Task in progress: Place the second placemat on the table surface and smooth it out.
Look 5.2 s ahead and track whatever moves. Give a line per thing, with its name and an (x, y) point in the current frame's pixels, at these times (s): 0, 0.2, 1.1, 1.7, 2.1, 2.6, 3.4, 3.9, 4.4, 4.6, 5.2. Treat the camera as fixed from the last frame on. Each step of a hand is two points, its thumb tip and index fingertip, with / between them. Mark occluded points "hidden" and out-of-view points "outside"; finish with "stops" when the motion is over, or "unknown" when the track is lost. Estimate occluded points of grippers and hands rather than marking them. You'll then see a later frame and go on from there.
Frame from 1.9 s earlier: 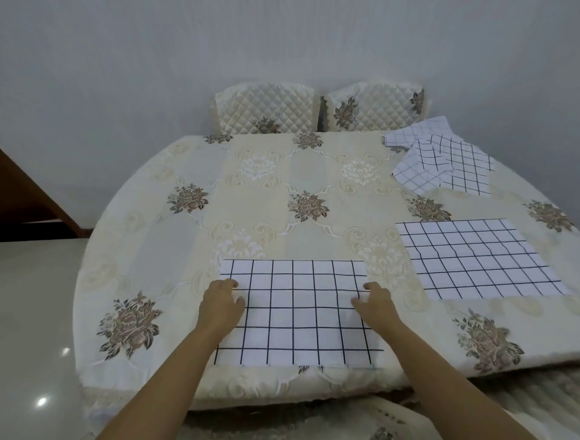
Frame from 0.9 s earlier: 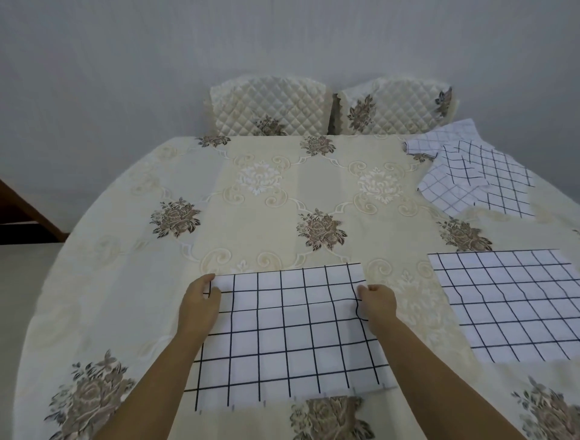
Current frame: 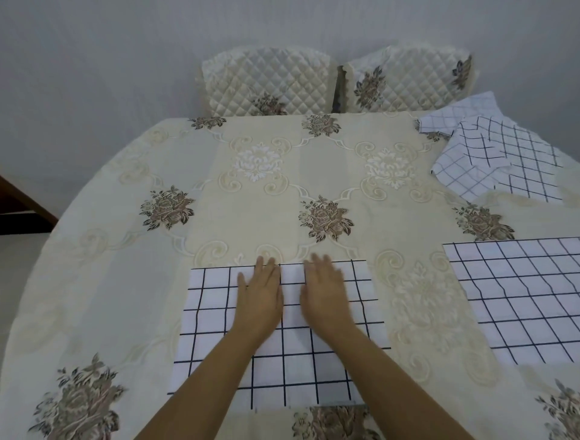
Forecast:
white grid-pattern placemat: (282, 328) (282, 328) (282, 328) (281, 329) (281, 329) (265, 325) (243, 327) stops
left hand: (278, 282)/(277, 266) (276, 291)/(269, 277) (265, 297)/(259, 275) (218, 324)/(208, 300) (196, 329)/(163, 327) (166, 337)/(161, 335) (134, 335)/(135, 322) (185, 300)/(187, 281) (213, 284)/(207, 256) (186, 288)/(174, 264) (201, 317)/(196, 283)
right hand: (306, 288)/(307, 273) (281, 297)/(280, 278) (310, 301)/(312, 281) (378, 312)/(385, 291) (362, 319)/(374, 328) (350, 321)/(347, 321) (336, 315)/(342, 320) (297, 291)/(304, 278) (258, 285)/(267, 262) (304, 278)/(313, 248) (298, 306)/(303, 281)

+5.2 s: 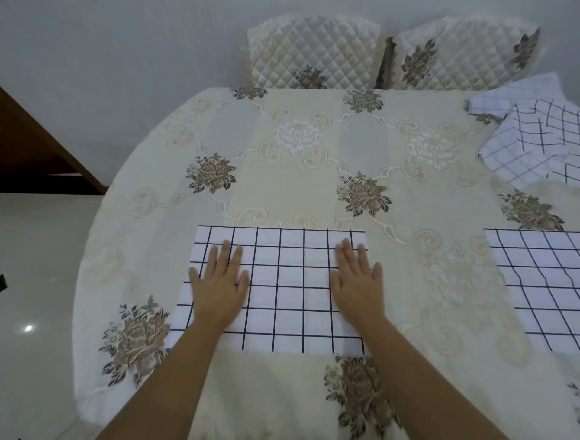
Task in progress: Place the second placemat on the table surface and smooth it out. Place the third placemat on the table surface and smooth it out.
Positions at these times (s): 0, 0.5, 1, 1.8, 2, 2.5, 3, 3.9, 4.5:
white grid-pattern placemat: (544, 286) (544, 286) (544, 286) (544, 286) (544, 286) (550, 281) (543, 281) (575, 289) outside
left hand: (244, 272)/(238, 244) (267, 303)/(263, 290) (223, 321)/(215, 296) (548, 373)/(550, 359) (571, 338)/(555, 326) (529, 314)/(540, 322) (524, 319)/(511, 319) (539, 324)/(558, 323) (538, 334)/(509, 319)
right hand: (333, 273)/(338, 252) (285, 313)/(292, 289) (361, 309)/(355, 289) outside outside outside outside outside outside

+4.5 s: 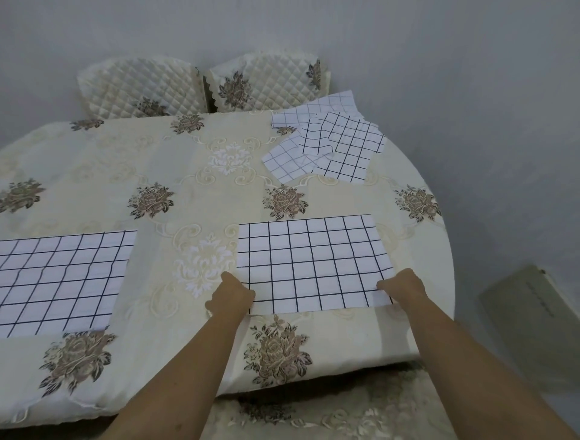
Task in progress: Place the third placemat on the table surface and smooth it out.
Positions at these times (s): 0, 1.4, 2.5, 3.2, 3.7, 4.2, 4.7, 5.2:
white grid-pattern placemat: (323, 149) (323, 149) (327, 144) (331, 137) (346, 137) (379, 109) (401, 85) (378, 109)
left hand: (248, 293)/(231, 285) (518, 215)/(544, 210) (362, 168)/(353, 168) (359, 149)/(359, 149) (348, 120)/(349, 130) (370, 16)/(372, 16) outside outside
right hand: (380, 287)/(392, 288) outside (380, 141)/(373, 140) (366, 139)/(359, 142) (395, 101)/(395, 106) (471, 17)/(487, 22) outside outside

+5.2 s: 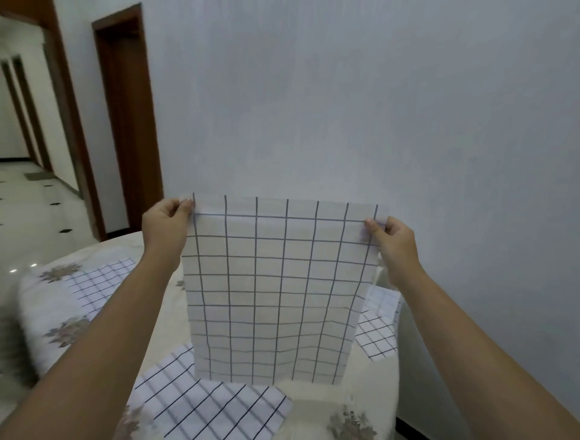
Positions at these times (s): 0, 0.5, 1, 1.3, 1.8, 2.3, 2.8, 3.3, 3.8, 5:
white grid-pattern placemat: (281, 292) (86, 317) outside outside outside outside (42, 193) (81, 180) (121, 185) (169, 226)
left hand: (189, 197)/(196, 204) outside outside outside outside outside (54, 135)/(48, 138) (116, 139)/(117, 140) (168, 152)/(168, 154) (207, 217)/(202, 216)
right hand: (369, 219)/(366, 223) (192, 248)/(181, 257) (47, 224)/(80, 242) (22, 196)/(55, 215) outside (20, 146)/(20, 152) (77, 145)/(89, 157) (100, 149)/(105, 161) (132, 164)/(136, 167) (164, 239)/(163, 236)

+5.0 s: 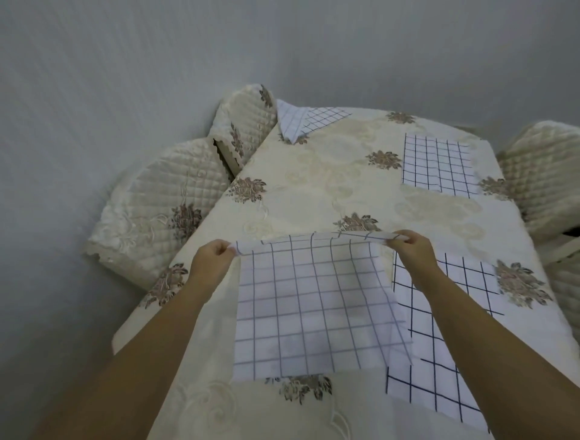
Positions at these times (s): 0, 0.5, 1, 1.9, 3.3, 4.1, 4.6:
white grid-pattern placemat: (317, 299) (318, 318) (314, 313) (317, 311) (317, 311) (305, 309) (253, 261)
left hand: (234, 245)/(235, 256) (240, 314)/(242, 326) (268, 287)/(275, 279) (302, 279)/(298, 266) (271, 321)/(267, 308) (278, 275)/(282, 279) (241, 231)/(250, 230)
right hand: (388, 241)/(385, 244) (407, 311)/(392, 310) (365, 286)/(356, 275) (311, 285)/(313, 277) (338, 309)/(337, 298) (297, 261)/(300, 263) (273, 224)/(270, 226)

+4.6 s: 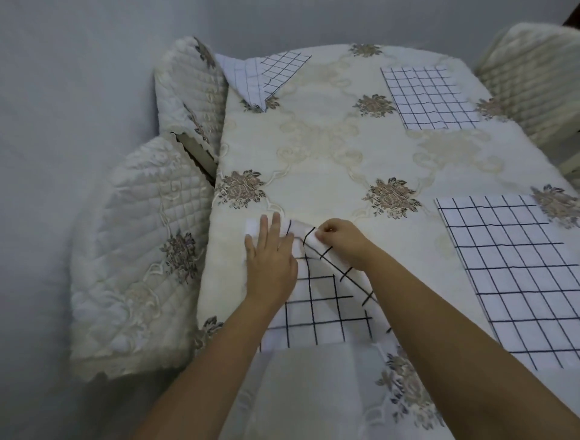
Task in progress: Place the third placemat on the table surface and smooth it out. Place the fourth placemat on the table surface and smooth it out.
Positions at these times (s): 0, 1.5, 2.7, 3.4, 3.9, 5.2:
white grid-pattern placemat: (317, 289) (306, 285) (304, 278) (304, 278) (304, 278) hidden
left hand: (286, 256)/(286, 246) (280, 261)/(271, 243) (297, 277)/(293, 262) (293, 318)/(289, 296) (415, 328)/(429, 325) outside
right hand: (316, 231)/(318, 236) (345, 256)/(347, 257) (304, 265)/(305, 240) (339, 313)/(342, 290) (486, 338)/(474, 335) outside

